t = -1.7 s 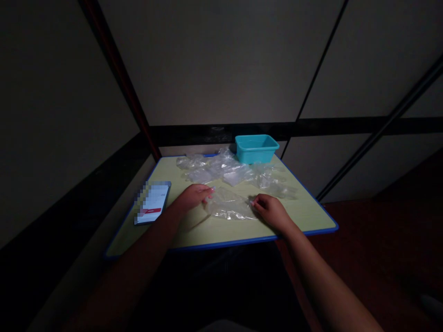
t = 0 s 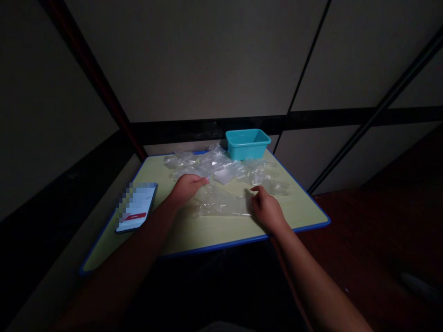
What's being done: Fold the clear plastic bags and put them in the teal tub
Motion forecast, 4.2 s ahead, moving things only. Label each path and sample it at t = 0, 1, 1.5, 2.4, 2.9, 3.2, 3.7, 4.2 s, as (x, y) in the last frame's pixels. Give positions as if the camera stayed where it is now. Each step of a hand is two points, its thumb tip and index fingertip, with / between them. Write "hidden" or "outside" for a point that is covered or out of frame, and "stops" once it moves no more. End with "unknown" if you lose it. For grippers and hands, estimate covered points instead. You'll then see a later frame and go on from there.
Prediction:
right hand: (253, 198)/(251, 191) (256, 199)/(252, 193) (257, 198)/(254, 192) (248, 200)/(246, 194) (247, 223)/(243, 205) (248, 229)/(243, 209) (248, 228)/(241, 208) (248, 229)/(239, 212)

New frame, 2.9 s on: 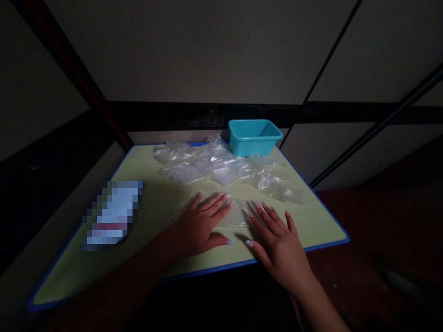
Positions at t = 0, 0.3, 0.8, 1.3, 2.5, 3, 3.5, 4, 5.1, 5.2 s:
clear plastic bag: (223, 210) (223, 211) (221, 213) (219, 215) (217, 218) (221, 211) (214, 212) (216, 212) (219, 211) (219, 211)
left hand: (230, 242)/(232, 206) (228, 243)/(231, 207) (225, 253)/(228, 215) (220, 265)/(230, 225) (257, 307)/(245, 244) (245, 256)/(240, 221) (243, 253)/(238, 220) (281, 245)/(263, 211) (241, 220)/(233, 198) (235, 218)/(228, 197)
right hand: (252, 238)/(248, 216) (253, 245)/(248, 221) (252, 244)/(246, 220) (252, 245)/(242, 224) (252, 242)/(252, 214) (253, 232)/(252, 206) (248, 226)/(250, 202) (252, 236)/(249, 206) (239, 238)/(251, 201) (238, 239)/(250, 201)

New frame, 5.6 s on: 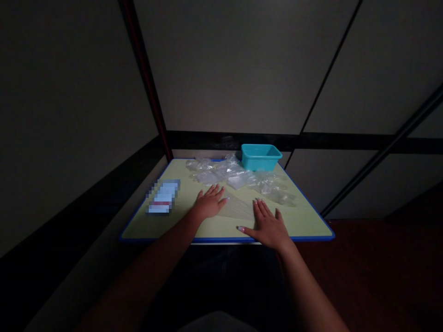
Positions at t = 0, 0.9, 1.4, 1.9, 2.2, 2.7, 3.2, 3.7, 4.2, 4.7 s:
left hand: (227, 199)/(224, 189) (270, 221)/(259, 203) (245, 221)/(245, 206) (217, 212)/(219, 199) (211, 211)/(208, 196) (243, 216)/(243, 202) (266, 214)/(259, 200) (253, 213)/(250, 199) (242, 210)/(241, 196) (226, 202)/(227, 192)
right hand: (242, 226)/(255, 201) (254, 225)/(253, 203) (243, 225)/(254, 201) stops

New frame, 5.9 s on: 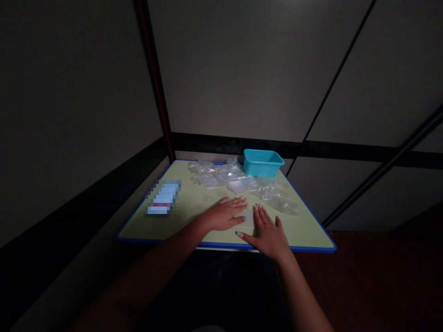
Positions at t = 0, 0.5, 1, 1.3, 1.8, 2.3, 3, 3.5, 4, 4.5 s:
left hand: (244, 219)/(249, 207) (236, 213)/(238, 202) (234, 208)/(231, 193) (244, 222)/(248, 208) (234, 212)/(233, 199) (231, 214)/(229, 198) (221, 213)/(222, 197) (220, 214)/(220, 198) (221, 214)/(220, 198) (213, 208)/(217, 195)

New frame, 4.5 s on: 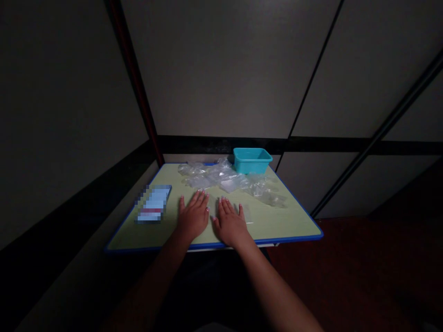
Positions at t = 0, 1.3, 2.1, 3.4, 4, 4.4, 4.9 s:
left hand: (206, 209)/(210, 196) (243, 220)/(241, 205) (226, 217)/(225, 203) (217, 227)/(219, 212) (216, 227)/(216, 214) stops
right hand: (214, 217)/(219, 201) (236, 218)/(241, 201) (231, 218)/(241, 200) (232, 217)/(241, 200) (223, 201)/(226, 197) (210, 201)/(216, 195) (211, 200)/(215, 200)

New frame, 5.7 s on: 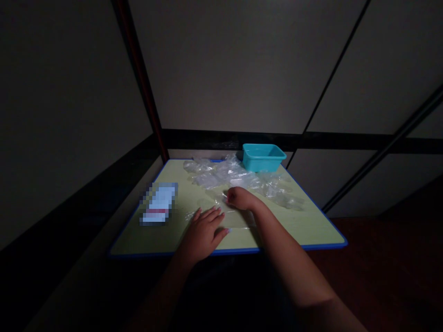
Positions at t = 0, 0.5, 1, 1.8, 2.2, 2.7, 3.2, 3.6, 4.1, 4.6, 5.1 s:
right hand: (228, 202)/(228, 202) (230, 201)/(228, 202) (229, 201)/(228, 202) (229, 208)/(225, 208) (227, 214)/(224, 211) (229, 211)/(225, 214) (228, 214)/(224, 213) (231, 224)/(227, 218) (240, 224)/(236, 215) (245, 223)/(241, 210) (252, 220)/(248, 206)

